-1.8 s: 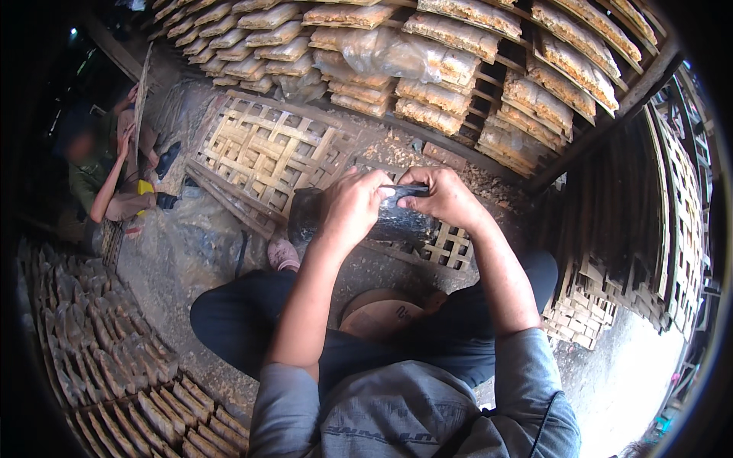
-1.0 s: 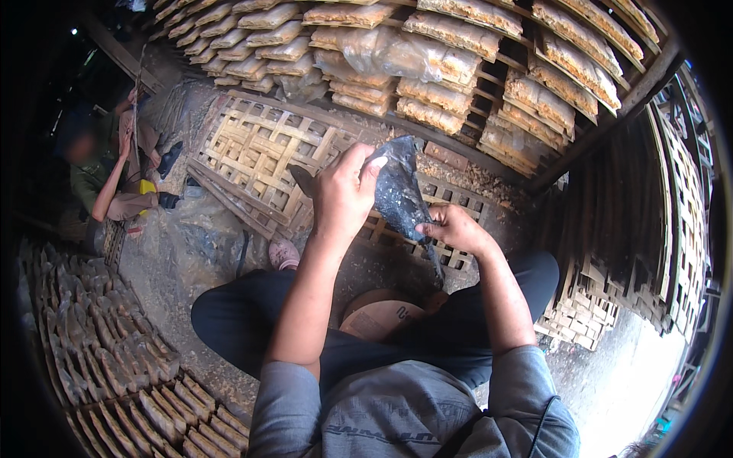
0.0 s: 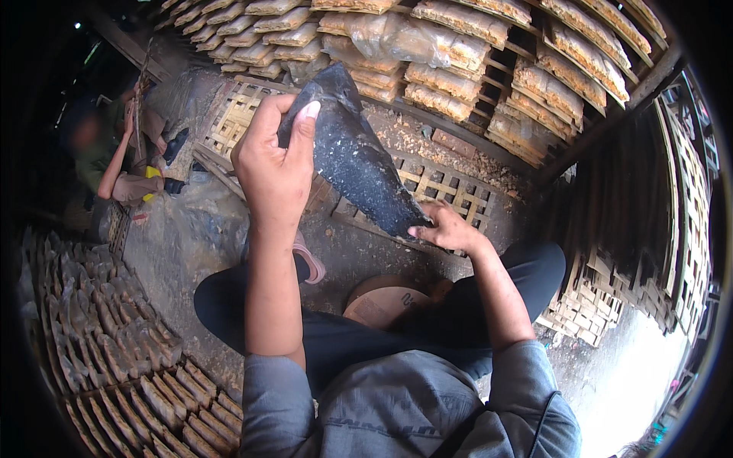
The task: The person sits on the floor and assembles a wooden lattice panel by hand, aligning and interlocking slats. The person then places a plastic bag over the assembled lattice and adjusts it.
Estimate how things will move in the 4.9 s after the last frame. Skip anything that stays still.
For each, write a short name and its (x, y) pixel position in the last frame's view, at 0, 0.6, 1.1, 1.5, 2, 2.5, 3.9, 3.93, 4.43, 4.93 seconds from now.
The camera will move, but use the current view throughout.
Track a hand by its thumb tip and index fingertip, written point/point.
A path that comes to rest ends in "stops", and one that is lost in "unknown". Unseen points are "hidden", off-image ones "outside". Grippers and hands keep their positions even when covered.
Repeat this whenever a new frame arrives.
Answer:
black plastic sheet: (353, 160) (347, 143) (337, 181) (365, 217) (395, 237) (386, 248) (396, 232) (402, 232) (409, 257) (405, 247)
left hand: (312, 107)/(307, 105) (288, 82)/(280, 80) (208, 159)/(209, 157) (357, 214)/(355, 197) (371, 224)/(365, 226) (370, 226)/(363, 228) (382, 234)/(383, 218) (392, 236)/(394, 223) (400, 231)/(398, 230) (387, 228)/(386, 227)
right hand: (416, 229)/(414, 209) (435, 207)/(438, 202) (461, 187)/(465, 187) (445, 196)/(449, 194) (452, 218)/(456, 211) (421, 238)/(418, 233) (415, 221)/(422, 225) (412, 223)/(418, 226) (403, 238)/(401, 227) (427, 227)/(427, 216)

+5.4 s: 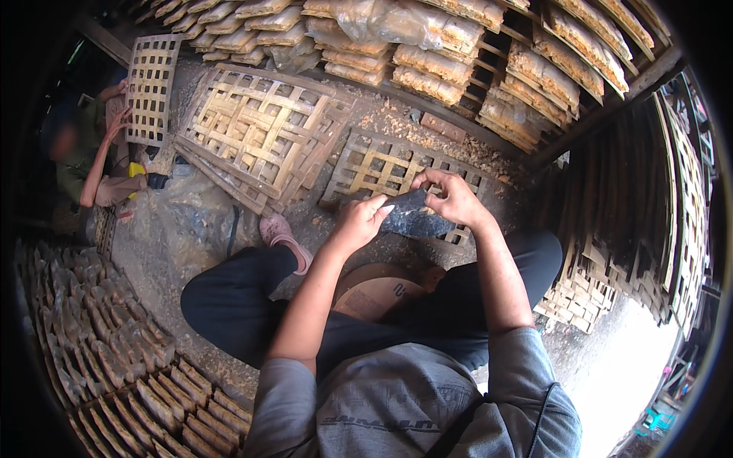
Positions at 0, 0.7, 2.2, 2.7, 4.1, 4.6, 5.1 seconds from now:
black plastic sheet: (412, 216) (415, 222) (360, 198) (410, 181) (400, 180) (391, 183) (391, 183)
left hand: (389, 208)/(387, 203) (381, 191)/(383, 184) (315, 183)/(315, 179) (358, 200)/(352, 188) (361, 225)/(359, 220) (338, 220)/(331, 225) (333, 238)/(339, 245)
right hand: (414, 207)/(413, 185) (399, 211)/(404, 200) (423, 218)/(415, 200) (448, 140)/(439, 130) (472, 240)/(470, 238) (399, 177)/(410, 189) (294, 136)/(301, 142)

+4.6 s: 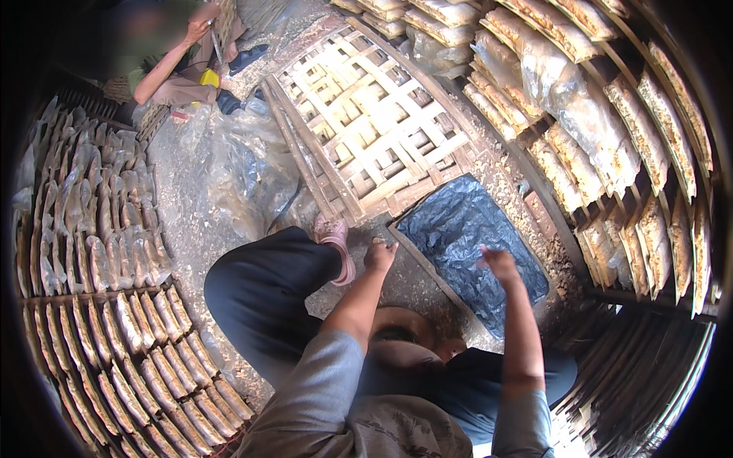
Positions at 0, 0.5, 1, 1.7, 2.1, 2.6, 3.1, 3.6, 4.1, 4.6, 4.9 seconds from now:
woven bamboo lattice panel: (366, 114) (354, 112) (411, 95) (440, 342) (421, 329) (441, 318) (444, 311) stops
left hand: (395, 247)/(386, 248) (381, 259)/(382, 268) (332, 223)/(339, 220) (373, 294)/(383, 208) (375, 237)/(389, 234) (373, 244)/(385, 241) (371, 243)/(382, 241) (373, 242)/(384, 240) (371, 244)/(381, 242) stops
right hand: (479, 246)/(481, 259) (402, 154)/(404, 159) (551, 176)/(537, 181) (500, 336)/(508, 336) (480, 302)/(489, 281) (369, 298)/(369, 289) (377, 276)/(378, 262) (380, 268)/(377, 256) (380, 269)/(378, 255) (382, 275)/(383, 260) (375, 275)/(374, 260)

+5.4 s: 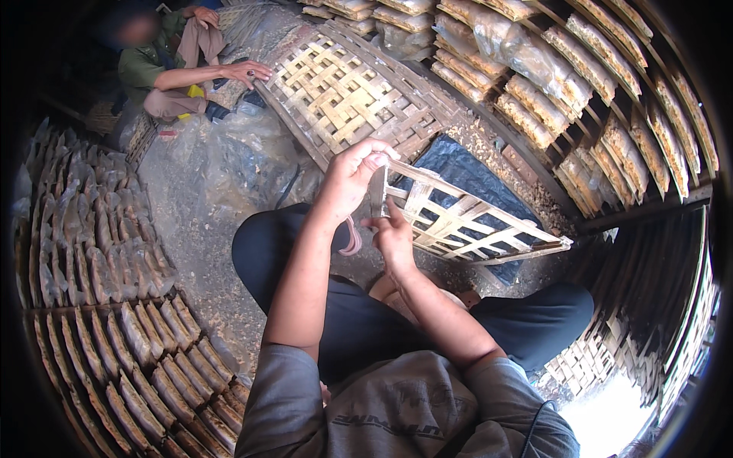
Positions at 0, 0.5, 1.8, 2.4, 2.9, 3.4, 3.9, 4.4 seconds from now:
right hand: (379, 220)/(390, 199) (383, 206)/(385, 210) (385, 206)/(382, 198) (389, 190)/(385, 173) (382, 195)/(385, 186) (382, 193)/(388, 193) (392, 190)/(390, 180) (381, 184)/(379, 170)

